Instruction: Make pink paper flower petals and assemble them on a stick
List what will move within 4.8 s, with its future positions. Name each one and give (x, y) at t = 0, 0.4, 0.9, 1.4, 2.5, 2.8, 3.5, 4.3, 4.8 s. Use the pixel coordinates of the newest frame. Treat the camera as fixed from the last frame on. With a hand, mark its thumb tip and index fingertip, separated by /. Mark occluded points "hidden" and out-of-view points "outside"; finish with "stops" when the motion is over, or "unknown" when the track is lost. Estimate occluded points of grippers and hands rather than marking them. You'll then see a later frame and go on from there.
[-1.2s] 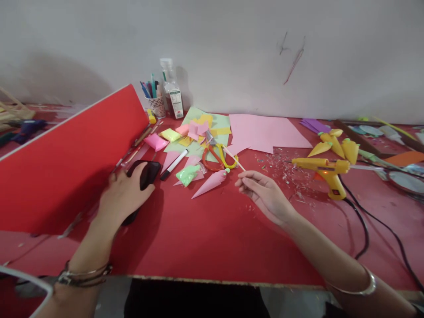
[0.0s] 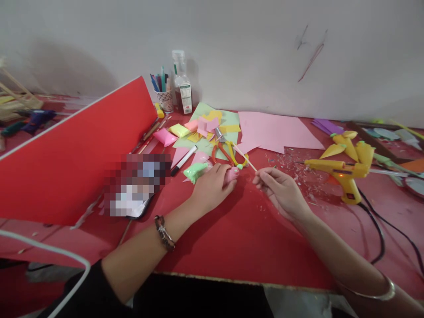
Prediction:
pink paper cone flower: (231, 176) (231, 173) (233, 175) (236, 176) (239, 182) (239, 183) (239, 183) (227, 193) (227, 193)
thin wooden stick: (246, 160) (246, 158) (248, 159) (251, 160) (253, 163) (253, 164) (252, 162) (255, 164) (252, 161)
plastic packet of green clay: (195, 171) (195, 171) (195, 171) (195, 171) (195, 171) (195, 171) (195, 171) (206, 167) (218, 172)
left hand: (234, 179)/(230, 172) (235, 176)/(234, 165) (238, 180)/(235, 163) (240, 183)/(238, 164) (244, 189)/(245, 174) (246, 190)/(248, 175) (246, 190)/(247, 175) (215, 168)/(209, 159) (226, 172)/(224, 156)
right hand: (260, 174)/(258, 177) (257, 176)/(254, 173) (257, 176)/(255, 174) (259, 176)/(259, 177) (255, 184)/(251, 183) (254, 184)/(249, 184) (254, 185)/(251, 185) (271, 176)/(267, 176) (254, 186)/(250, 180)

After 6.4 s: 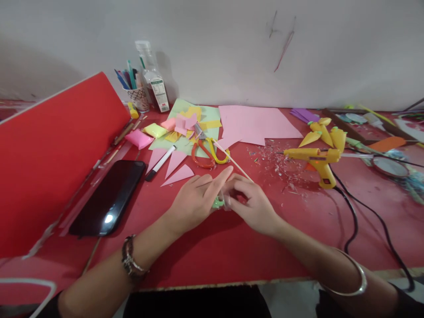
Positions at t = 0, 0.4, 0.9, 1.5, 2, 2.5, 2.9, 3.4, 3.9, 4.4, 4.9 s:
pink paper cone flower: (205, 193) (205, 193) (205, 193) (205, 193) (205, 193) (205, 193) (205, 193) (215, 188) (213, 184) (212, 179) (215, 179)
thin wooden stick: (236, 164) (230, 159) (232, 161) (231, 159) stops
plastic packet of green clay: (219, 201) (203, 183) (195, 177) (193, 175) (192, 174) (191, 172) (189, 173) (177, 176) stops
left hand: (225, 192)/(231, 170) (219, 183)/(214, 154) (205, 174)/(203, 152) (200, 172)/(200, 153) (199, 171)/(199, 154) (194, 171)/(193, 155) (192, 173)/(188, 156) (218, 195)/(218, 175) (214, 190)/(213, 167) (211, 174)/(210, 162) (215, 174)/(214, 164)
right hand: (224, 197)/(224, 203) (231, 180)/(231, 183) (231, 182)/(223, 190) (232, 178)/(225, 169) (234, 176)/(226, 169) (235, 170)/(226, 173) (239, 171)/(228, 163) (238, 169)/(240, 180) (239, 170)/(236, 167) (239, 172)/(238, 165) (235, 176)/(234, 172)

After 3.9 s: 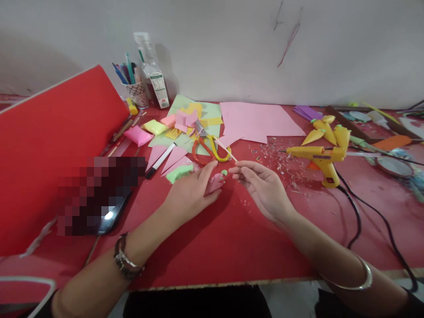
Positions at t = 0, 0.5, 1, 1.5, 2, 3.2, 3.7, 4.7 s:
pink paper cone flower: (215, 183) (213, 177) (216, 177) (219, 178) (221, 180) (218, 182) (208, 191) (208, 191)
thin wooden stick: (229, 154) (230, 154) (231, 155) (231, 156) (231, 156) (235, 160) (236, 161) (232, 157)
plastic packet of green clay: (179, 173) (179, 173) (179, 173) (179, 173) (179, 173) (179, 173) (192, 169) (218, 188)
left hand: (216, 188)/(215, 165) (213, 173)/(211, 160) (217, 173)/(215, 162) (221, 174)/(219, 162) (223, 176)/(220, 164) (222, 182)/(217, 165) (202, 169)/(201, 157) (220, 188)/(215, 184)
right hand: (242, 169)/(239, 166) (241, 170)/(241, 163) (237, 174)/(236, 171) (235, 179)/(233, 177) (235, 179)/(232, 176) (252, 169)/(247, 170) (254, 169)/(249, 169) (227, 191)/(221, 189)

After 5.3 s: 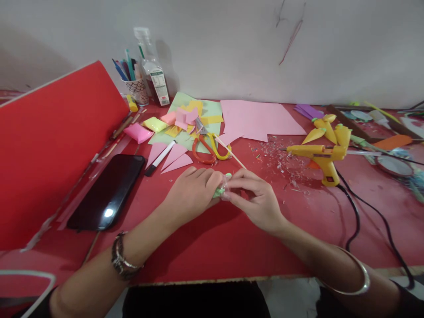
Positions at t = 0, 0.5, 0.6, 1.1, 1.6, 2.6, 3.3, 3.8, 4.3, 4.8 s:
pink paper cone flower: (208, 188) (208, 188) (208, 188) (208, 188) (208, 188) (212, 184) hidden hidden (219, 184) (217, 185)
plastic packet of green clay: (221, 190) (214, 181) (208, 175) (188, 165) (190, 162) (177, 168) stops
left hand: (228, 188)/(215, 187) (220, 180)/(208, 180) (214, 175)/(202, 172) (185, 168)/(180, 164) (188, 167)/(191, 152) (224, 183)/(224, 182) (224, 182)/(227, 179) (222, 181)/(226, 177) (219, 178)/(212, 191) (223, 181)/(223, 184)
right hand: (223, 194)/(220, 191) (245, 168)/(244, 173) (241, 169)/(242, 173) (240, 171)/(236, 176) (232, 176)/(238, 180) (229, 180)/(223, 184) (225, 180)/(224, 200) (226, 178)/(220, 200) (230, 177)/(219, 186) (238, 172)/(227, 181)

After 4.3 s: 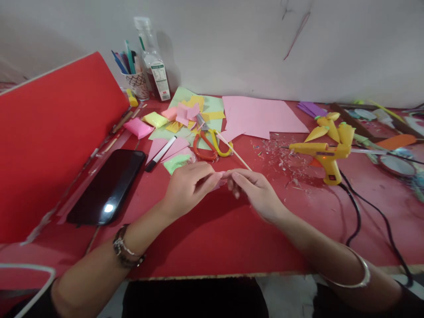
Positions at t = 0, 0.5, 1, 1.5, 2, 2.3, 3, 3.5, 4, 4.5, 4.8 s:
pink paper cone flower: (221, 181) (219, 182) (221, 178) (221, 178) (222, 175) (222, 176) (216, 182) (214, 165) (221, 171) (224, 173) (225, 173)
left hand: (221, 174)/(213, 188) (225, 177)/(225, 180) (226, 180)/(222, 183) (225, 176)/(216, 192) (235, 186)/(218, 202) (232, 183)/(221, 203) (219, 192)/(214, 170) (217, 170)/(211, 175) (221, 170)/(211, 194) (224, 172)/(213, 195) (225, 173)/(213, 196)
right hand: (232, 174)/(221, 183) (240, 168)/(229, 177) (240, 169)/(230, 179) (237, 172)/(229, 177) (224, 195)/(219, 187) (227, 194)/(224, 196) (238, 170)/(236, 165) (243, 167)/(242, 163) (241, 172)/(240, 170) (239, 174)/(236, 174) (239, 174)/(239, 174)

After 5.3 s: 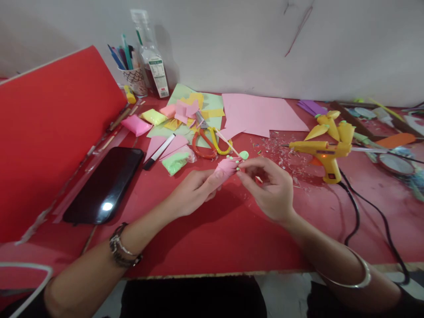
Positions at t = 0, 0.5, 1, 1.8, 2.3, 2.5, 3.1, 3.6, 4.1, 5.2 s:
pink paper cone flower: (224, 171) (221, 173) (217, 191) stops
thin wooden stick: (231, 148) (237, 154) (237, 154) (241, 157) (243, 159) (243, 159) (232, 149) stops
plastic packet of green clay: (177, 162) (177, 162) (189, 158) (213, 186) (221, 199) (222, 201) (195, 168) stops
left hand: (224, 170)/(212, 195) (223, 178)/(205, 187) (201, 163)/(189, 150) (224, 180)/(223, 159) (222, 182)/(233, 156) (224, 185)/(235, 158) (198, 163)/(198, 143) (194, 168)/(194, 152) (195, 169)/(193, 155) (196, 170)/(194, 159)
right hand: (239, 173)/(238, 172) (258, 158)/(254, 159) (258, 158)/(255, 159) (223, 190)/(215, 189) (220, 196)/(217, 198) (221, 194)/(220, 201) (245, 165)/(239, 170) (240, 167)/(234, 170) (243, 164)/(241, 177) (239, 166)/(241, 168)

